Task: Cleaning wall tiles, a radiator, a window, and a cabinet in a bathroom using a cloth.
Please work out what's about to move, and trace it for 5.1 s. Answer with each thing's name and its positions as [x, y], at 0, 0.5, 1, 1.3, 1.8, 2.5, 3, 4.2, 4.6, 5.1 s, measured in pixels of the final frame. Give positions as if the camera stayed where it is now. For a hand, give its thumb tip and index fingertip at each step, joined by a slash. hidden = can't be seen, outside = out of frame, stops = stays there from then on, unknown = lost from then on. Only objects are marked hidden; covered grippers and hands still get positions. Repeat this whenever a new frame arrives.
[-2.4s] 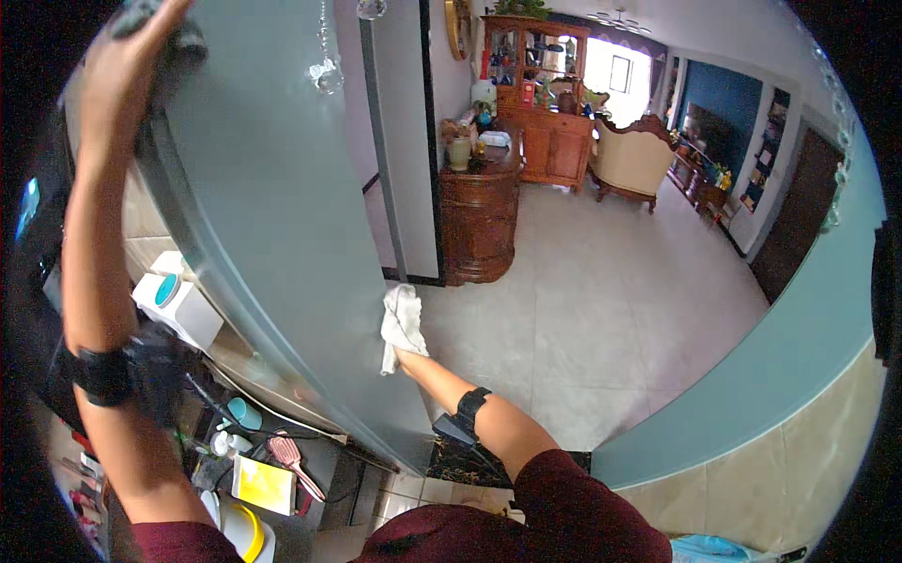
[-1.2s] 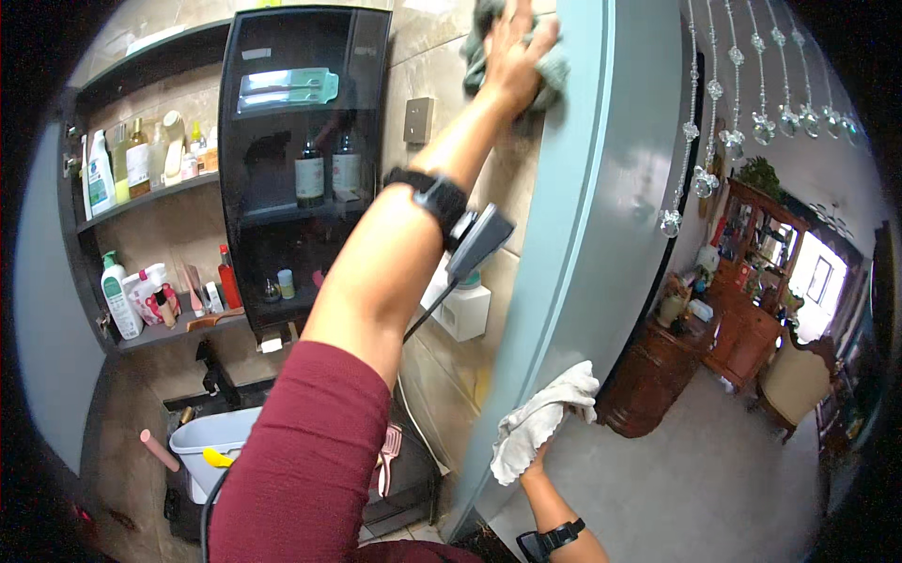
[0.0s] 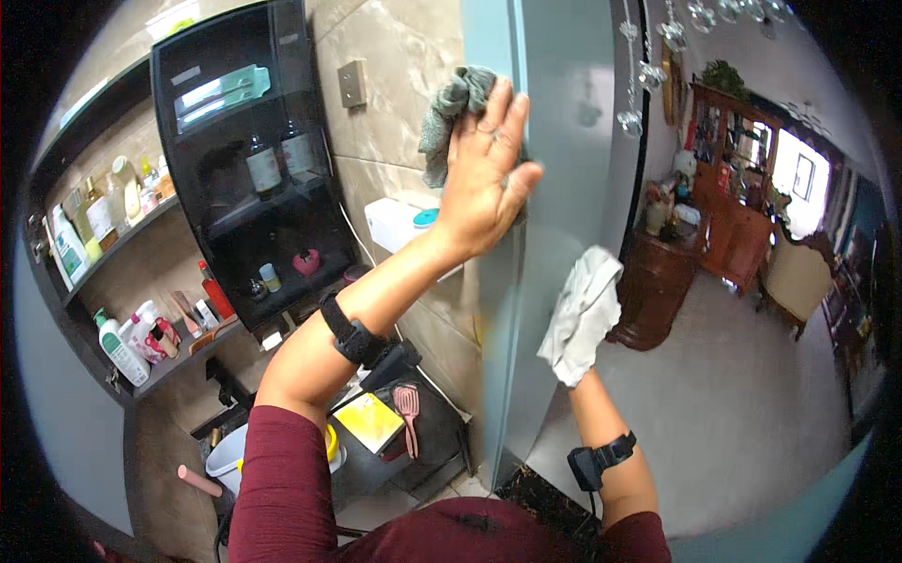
white cloth: [582, 312] [588, 279] [599, 253] [559, 407] [530, 307] [459, 479] [362, 490] [334, 553] [321, 513] [369, 527]
gray-green cloth: [454, 120] [557, 204] [555, 213] [545, 377] [471, 258] [489, 497] hidden outside [356, 505] [395, 511]
left hand: [537, 171]/[520, 98] [579, 282]/[601, 212] [547, 276]/[529, 209] unknown
right hand: [585, 286]/[579, 270] [544, 265]/[567, 240] [558, 250]/[570, 214] [536, 395]/[553, 373] [507, 332]/[505, 319] [486, 477]/[457, 472] [381, 480]/[359, 489] [333, 535]/[321, 526] [366, 489]/[346, 477] [351, 486]/[344, 475]

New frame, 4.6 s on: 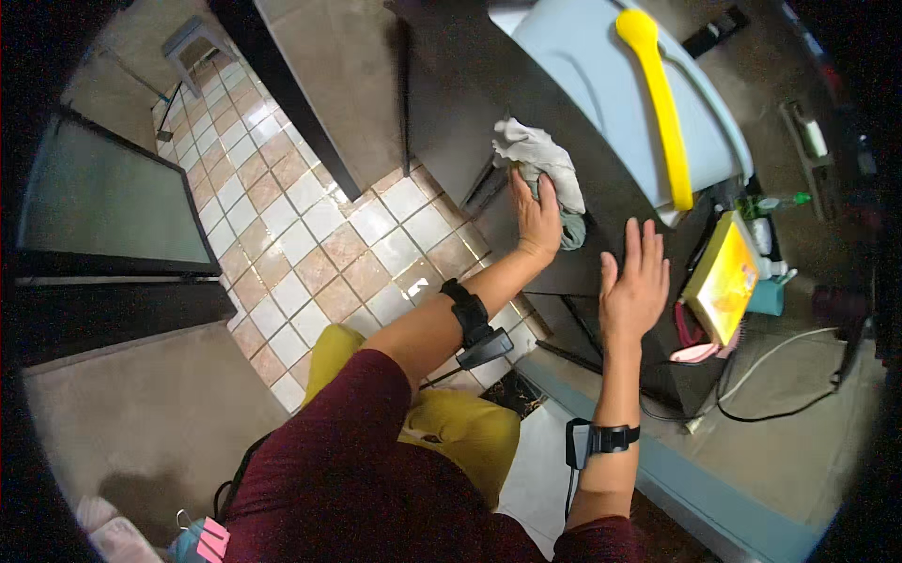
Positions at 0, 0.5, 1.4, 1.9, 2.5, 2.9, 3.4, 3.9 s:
white cloth: [541, 158] [485, 218] [526, 243] [507, 216] [440, 58] [416, 56] [452, 178] [534, 145]
gray-green cloth: [567, 225] [514, 257] [537, 283] [549, 262] [496, 120] [451, 108] [478, 214] hidden
left hand: [552, 177]/[519, 160] [489, 221]/[475, 218] [542, 273]/[531, 249] [518, 219]/[514, 222] [463, 70]/[428, 58] [422, 65]/[414, 65] [446, 173]/[447, 180] [556, 183]/[545, 160]
right hand: [610, 255]/[638, 223] [629, 234]/[653, 225] [639, 272]/[655, 248] [645, 271]/[663, 250] [646, 271]/[662, 251] [649, 272]/[664, 253] [650, 270]/[662, 251] [654, 282]/[668, 252]

